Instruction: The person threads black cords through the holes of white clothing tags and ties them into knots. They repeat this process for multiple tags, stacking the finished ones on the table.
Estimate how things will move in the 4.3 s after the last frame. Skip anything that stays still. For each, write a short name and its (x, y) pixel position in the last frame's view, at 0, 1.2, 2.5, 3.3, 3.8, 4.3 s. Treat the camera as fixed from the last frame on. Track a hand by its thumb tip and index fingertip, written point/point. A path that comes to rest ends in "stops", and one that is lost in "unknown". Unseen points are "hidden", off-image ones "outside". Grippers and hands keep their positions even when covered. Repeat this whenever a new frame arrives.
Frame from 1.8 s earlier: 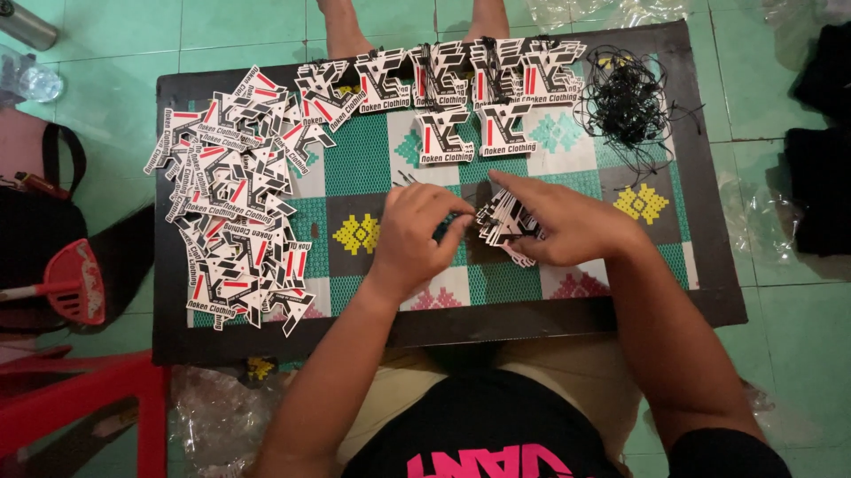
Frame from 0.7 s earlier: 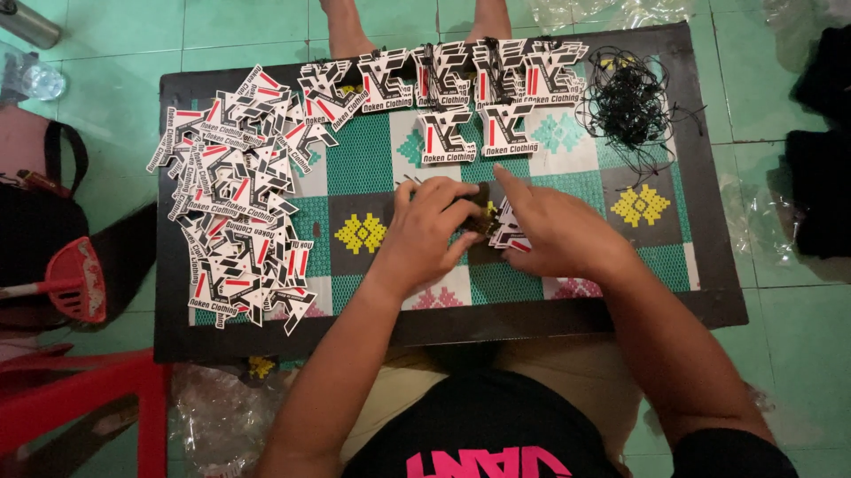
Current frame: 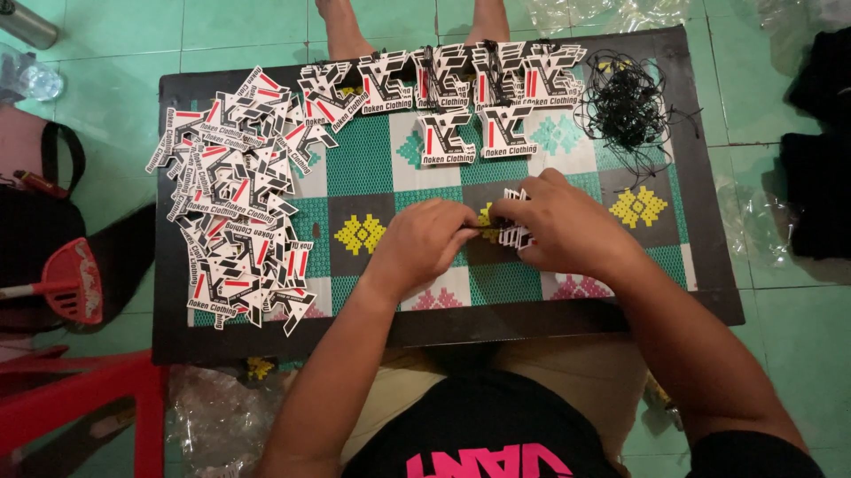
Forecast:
bundle of white clothing tags with black cords: (515, 222) (502, 221) (459, 204) (455, 194) (460, 194) (465, 198)
left hand: (476, 231)/(475, 226) (450, 209)/(442, 223) (458, 220)/(436, 199) (453, 206)/(431, 196) (451, 212)/(436, 197) (449, 210)/(433, 203)
right hand: (526, 253)/(499, 212) (513, 247)/(481, 190) (468, 215)/(466, 182) (475, 205)/(462, 163) (479, 217)/(477, 165) (472, 218)/(468, 173)

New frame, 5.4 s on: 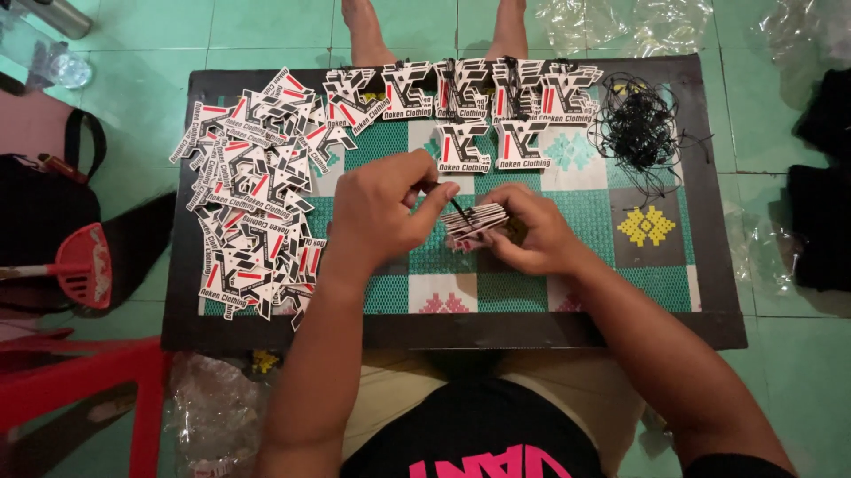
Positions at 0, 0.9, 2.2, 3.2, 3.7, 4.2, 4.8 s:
bundle of white clothing tags with black cords: (476, 222) (474, 214) (485, 215) (483, 220) (488, 230) (500, 222) (501, 224)
left hand: (454, 187)/(428, 193) (412, 178)/(446, 191) (442, 184)/(454, 206) (456, 191)/(464, 212) (464, 201)/(476, 219) (417, 170)/(423, 202) (476, 249)/(478, 189)
right hand: (487, 234)/(484, 209) (483, 230)/(485, 173) (468, 246)/(509, 170) (472, 238)/(483, 178) (472, 245)/(476, 194) (483, 237)/(485, 196) (512, 252)/(500, 193)

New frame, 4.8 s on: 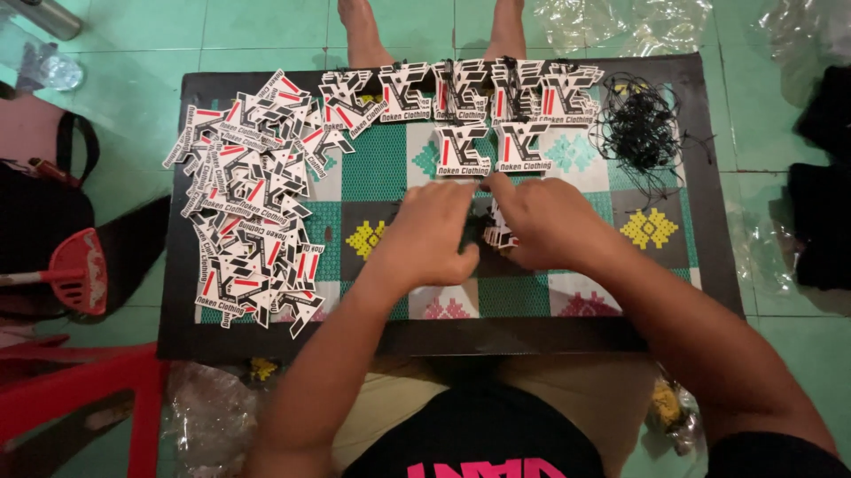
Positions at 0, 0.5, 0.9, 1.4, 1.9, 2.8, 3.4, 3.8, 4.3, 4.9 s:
bundle of white clothing tags with black cords: (500, 226) (510, 222) (510, 222) (503, 208) (499, 202) (492, 205) (505, 203) stops
left hand: (475, 251)/(476, 190) (489, 239)/(478, 236) (492, 228)/(478, 231) (506, 228)/(470, 237) (494, 221)/(476, 219) (482, 226)/(477, 195) (482, 238)/(491, 180) (497, 221)/(488, 167) (500, 214)/(491, 175) (500, 211)/(486, 189)
right hand: (511, 253)/(499, 194) (519, 249)/(499, 171) (522, 251)/(501, 171) (490, 245)/(496, 155) (491, 231)/(508, 168) (498, 233)/(495, 164) (517, 211)/(507, 179) (524, 219)/(525, 155) (519, 218)/(516, 160) (513, 207)/(511, 181)

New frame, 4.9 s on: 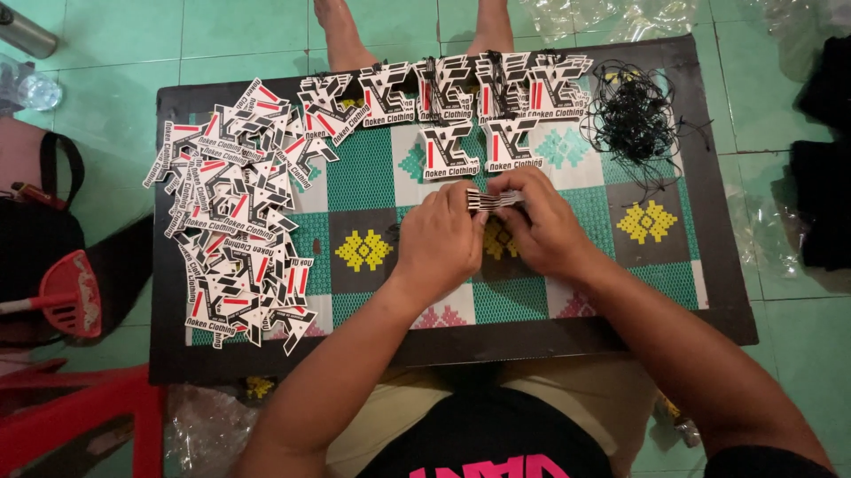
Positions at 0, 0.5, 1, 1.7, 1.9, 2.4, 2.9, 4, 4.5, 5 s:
bundle of white clothing tags with black cords: (493, 200) (494, 202) (500, 201) (493, 212) (497, 211) (504, 203) (509, 200) (487, 203) (470, 226) (476, 220)
left hand: (485, 213)/(470, 190) (487, 214)/(472, 191) (435, 204)/(420, 217) (470, 246)/(473, 195) (479, 241)/(467, 202) (458, 212)/(451, 207) (426, 182)/(434, 194) (426, 167)/(412, 197) (454, 183)/(436, 196) (450, 210)/(445, 207)
right hand: (499, 208)/(496, 181) (500, 207)/(499, 193) (508, 202)/(508, 190) (503, 214)/(499, 202) (506, 213)/(502, 201) (517, 209)/(511, 191) (527, 209)/(520, 191) (498, 215)/(500, 196) (486, 230)/(485, 225) (488, 227)/(486, 219)

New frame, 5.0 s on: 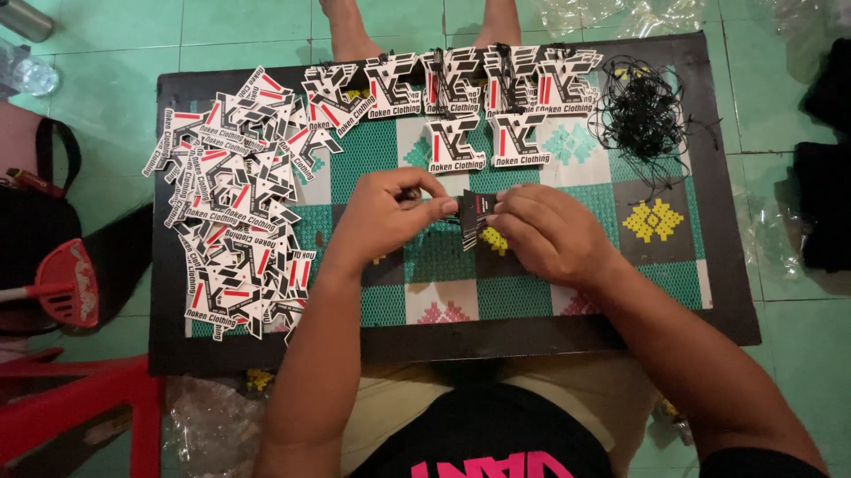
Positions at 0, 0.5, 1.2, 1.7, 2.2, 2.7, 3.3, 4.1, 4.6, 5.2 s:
bundle of white clothing tags with black cords: (479, 216) (479, 215) (475, 216) (477, 223) (482, 225) (482, 225) (481, 227) stops
left hand: (453, 206)/(448, 202) (445, 211)/(456, 199) (449, 193)/(446, 192) (449, 181)/(450, 177) (454, 214)/(449, 207) (453, 220)/(447, 213) (447, 221)/(451, 197) (443, 188)/(446, 191) (431, 218)/(439, 230) (457, 224)/(451, 221)

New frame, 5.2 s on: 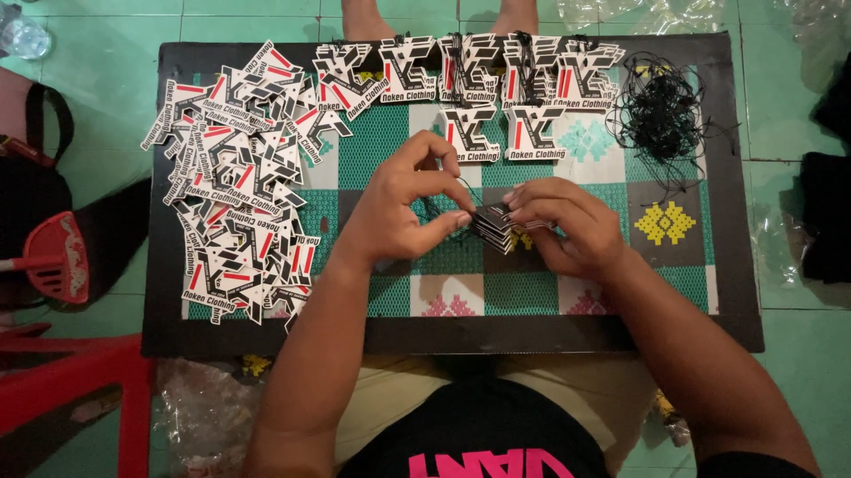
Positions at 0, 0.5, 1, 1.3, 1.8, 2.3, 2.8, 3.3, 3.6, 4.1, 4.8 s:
bundle of white clothing tags with black cords: (496, 226) (496, 225) (494, 227) (494, 226) (492, 229) (487, 229) (508, 210) (512, 217) (518, 207) (521, 193) (514, 205)
left hand: (474, 215)/(467, 211) (476, 230)/(467, 225) (470, 224)/(462, 214) (464, 216)/(456, 214) (458, 208)/(449, 207) (452, 203)/(448, 203) (438, 212)/(456, 160) (470, 229)/(496, 204) (467, 215)/(472, 214) (475, 215)/(466, 211) (445, 166)/(443, 189)
right hand: (512, 218)/(514, 214) (513, 218)/(514, 213) (513, 219)/(513, 215) (513, 218)/(512, 215) (510, 222)/(509, 218) (508, 225)/(503, 222) (524, 213)/(521, 201) (526, 222)/(525, 207) (529, 210)/(529, 192) (531, 200)/(530, 177) (524, 213)/(520, 194)

